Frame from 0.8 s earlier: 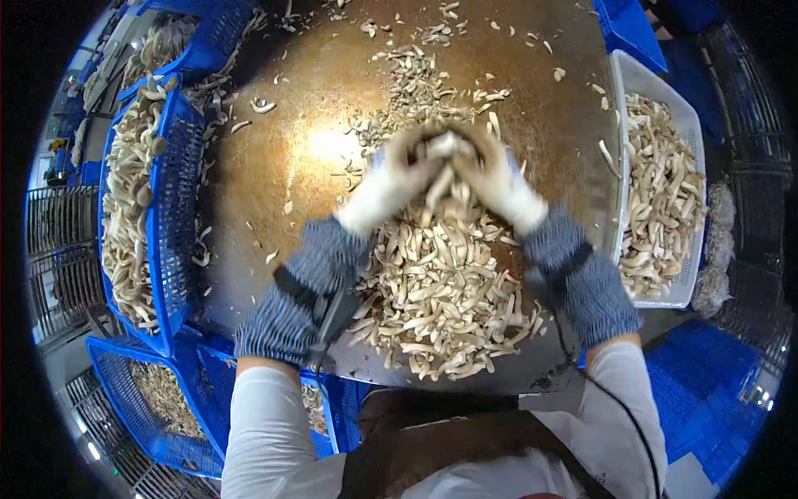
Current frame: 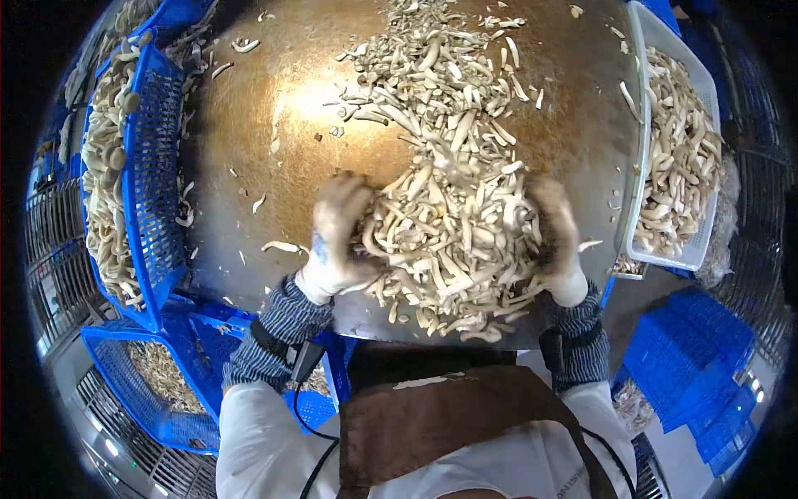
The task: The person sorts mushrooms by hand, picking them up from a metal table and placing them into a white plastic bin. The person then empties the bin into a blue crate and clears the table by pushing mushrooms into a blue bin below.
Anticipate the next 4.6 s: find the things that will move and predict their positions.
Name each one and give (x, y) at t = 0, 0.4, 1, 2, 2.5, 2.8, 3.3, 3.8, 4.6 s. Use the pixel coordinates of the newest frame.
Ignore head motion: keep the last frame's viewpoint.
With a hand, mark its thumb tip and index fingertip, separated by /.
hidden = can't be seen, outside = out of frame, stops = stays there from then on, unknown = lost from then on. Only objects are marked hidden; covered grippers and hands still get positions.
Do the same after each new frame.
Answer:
large scoop of mushrooms: (451, 243) (464, 173) (435, 135) (221, 372) hidden hidden hidden hidden hidden
loose pile of mushroom pieces: (436, 90) (436, 90) (436, 90) (436, 90) (400, 249) (442, 216) (428, 126) (452, 134) hidden
left hand: (397, 249)/(379, 185) (397, 132)/(449, 110) (383, 81)/(409, 68) (218, 386)/(212, 358) (298, 367)/(265, 351) (437, 330)/(409, 277) (362, 206)/(352, 187) (367, 64)/(362, 52) (704, 139)/(693, 115)
right hand: (513, 241)/(526, 187) (535, 128)/(489, 102) (480, 56)/(452, 47) (211, 364)/(207, 340) (398, 363)/(395, 314) (461, 326)/(500, 280) (473, 202)/(504, 131) (539, 346)/(557, 331) (487, 445)/(488, 436)

